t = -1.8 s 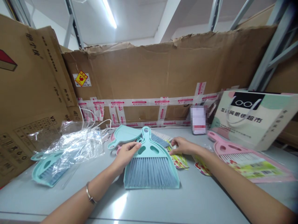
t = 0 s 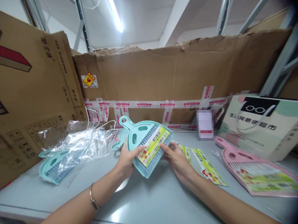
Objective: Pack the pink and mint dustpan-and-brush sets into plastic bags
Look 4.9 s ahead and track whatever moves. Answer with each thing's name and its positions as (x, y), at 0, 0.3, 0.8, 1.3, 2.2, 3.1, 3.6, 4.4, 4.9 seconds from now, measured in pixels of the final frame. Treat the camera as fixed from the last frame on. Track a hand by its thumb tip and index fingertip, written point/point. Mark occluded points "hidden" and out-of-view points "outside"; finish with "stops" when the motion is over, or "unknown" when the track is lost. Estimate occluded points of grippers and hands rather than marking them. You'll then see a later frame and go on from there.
mint dustpan and brush set: (144, 143) (151, 146) (159, 143) (156, 148) (155, 154) (151, 159) (153, 159) (160, 144) (154, 140)
green and yellow label card: (154, 146) (157, 150) (164, 146) (162, 150) (157, 152) (151, 168) (156, 158) (162, 148) (155, 139)
clear plastic bag: (86, 144) (86, 144) (84, 143) (96, 133) (137, 131) (145, 137) (144, 136) (153, 128) (152, 135)
left hand: (145, 146)/(138, 135) (149, 149)/(140, 136) (98, 140)/(90, 137) (104, 130)/(106, 130) (140, 145)/(143, 143) (143, 147)/(146, 145) (147, 153)/(151, 152) unknown
right hand: (160, 144)/(164, 143) (157, 149)/(156, 144) (164, 145)/(164, 139) (162, 148)/(160, 141) (158, 152)/(155, 147) (153, 163)/(150, 153) (156, 157)/(153, 151) (162, 147)/(164, 139) (161, 147)/(162, 148)

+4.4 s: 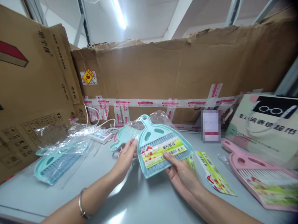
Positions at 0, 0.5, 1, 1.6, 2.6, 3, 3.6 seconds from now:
mint dustpan and brush set: (161, 146) (155, 142) (152, 141) (153, 135) (151, 129) (152, 128) (155, 126)
green and yellow label card: (163, 152) (155, 142) (153, 143) (154, 139) (150, 134) (152, 136) (154, 139)
clear plastic bag: (154, 129) (152, 137) (150, 141) (152, 137) (152, 132) (153, 129) (156, 129)
right hand: (163, 150)/(166, 140) (163, 150)/(163, 150) (165, 149)/(163, 142) (167, 143)/(169, 144) (168, 168)/(167, 134) (173, 144)/(170, 148) (174, 144)/(179, 130)

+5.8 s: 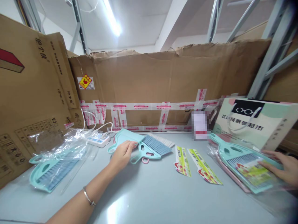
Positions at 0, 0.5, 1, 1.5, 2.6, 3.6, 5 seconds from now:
mint dustpan: (126, 137) (126, 138) (160, 153) (153, 149) (121, 125) (148, 150) (165, 166)
mint brush with blue bristles: (151, 149) (151, 149) hidden hidden (162, 148) (158, 156) (164, 169)
left hand: (133, 143)/(139, 145) (129, 148)/(133, 147) (139, 157)/(144, 162) (136, 141)/(140, 138) (109, 132)/(107, 126) (136, 143)/(138, 140) (151, 156)/(155, 150)

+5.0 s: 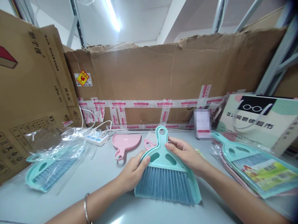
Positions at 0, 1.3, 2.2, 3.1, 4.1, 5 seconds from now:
mint dustpan: (165, 169) (164, 185) (157, 180) stops
mint brush with blue bristles: (164, 171) (163, 183) (159, 182) stops
left hand: (150, 157)/(155, 150) (154, 152)/(153, 164) (146, 142)/(153, 138) (150, 148)/(153, 137) (152, 149)/(156, 137) (153, 146)/(154, 141)
right hand: (164, 144)/(157, 139) (156, 153)/(157, 156) (153, 165)/(159, 163) (155, 162)/(160, 161) (156, 162)/(160, 162) (159, 155)/(161, 151)

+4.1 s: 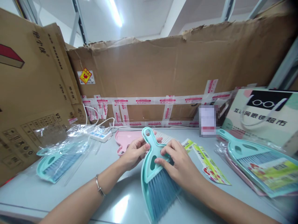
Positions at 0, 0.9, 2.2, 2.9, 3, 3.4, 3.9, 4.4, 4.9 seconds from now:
mint dustpan: (157, 173) (159, 174) (163, 179) (157, 163) (156, 162) (156, 157) (152, 152) (154, 150) (154, 144)
mint brush with blue bristles: (160, 174) (161, 175) (163, 178) (157, 162) (156, 161) (155, 156) (151, 151) (153, 147) (153, 141)
green and yellow label card: (187, 146) (187, 146) (187, 146) (187, 146) (184, 148) (183, 144) (163, 153) (156, 154) (153, 143)
left hand: (152, 145)/(157, 134) (154, 142)/(155, 137) (157, 145)/(159, 143) (152, 144)/(152, 142) (152, 143)/(152, 142) (150, 141)/(151, 143) (147, 136)/(152, 140) (158, 151)/(153, 138) (155, 145)/(149, 133)
right hand: (157, 157)/(161, 157) (160, 151)/(162, 147) (159, 150)/(157, 152) (186, 138)/(188, 134) (188, 142)/(192, 136) (189, 131)/(190, 132) (166, 138)/(172, 141) (166, 137)/(173, 142) (166, 139)/(163, 135)

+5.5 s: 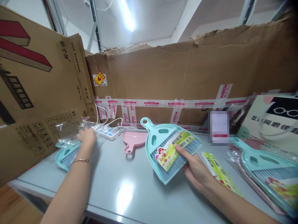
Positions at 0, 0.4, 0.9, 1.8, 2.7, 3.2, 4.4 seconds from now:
mint dustpan: (168, 148) (165, 154) (166, 154) (171, 143) (165, 138) (166, 144) (166, 131)
mint brush with blue bristles: (167, 146) (164, 152) (165, 152) (170, 141) (164, 136) (165, 141) (166, 129)
green and yellow label card: (174, 149) (176, 153) (171, 149) (177, 137) (166, 138) (166, 142) (160, 126)
clear plastic bag: (81, 134) (131, 120) (150, 124) (160, 123) (158, 128) (162, 136) (164, 135)
left hand: (92, 135)/(92, 133) (124, 123)/(125, 126) (153, 141)/(154, 142) (142, 130)/(140, 126) (153, 140)/(150, 137) (153, 142)/(150, 141) (156, 157)/(146, 123)
right hand: (174, 145)/(173, 142) (172, 147)/(169, 144) (169, 148)/(167, 143) (178, 143)/(179, 137) (174, 143)/(175, 146) (176, 145)/(174, 142) (181, 140)/(185, 144)

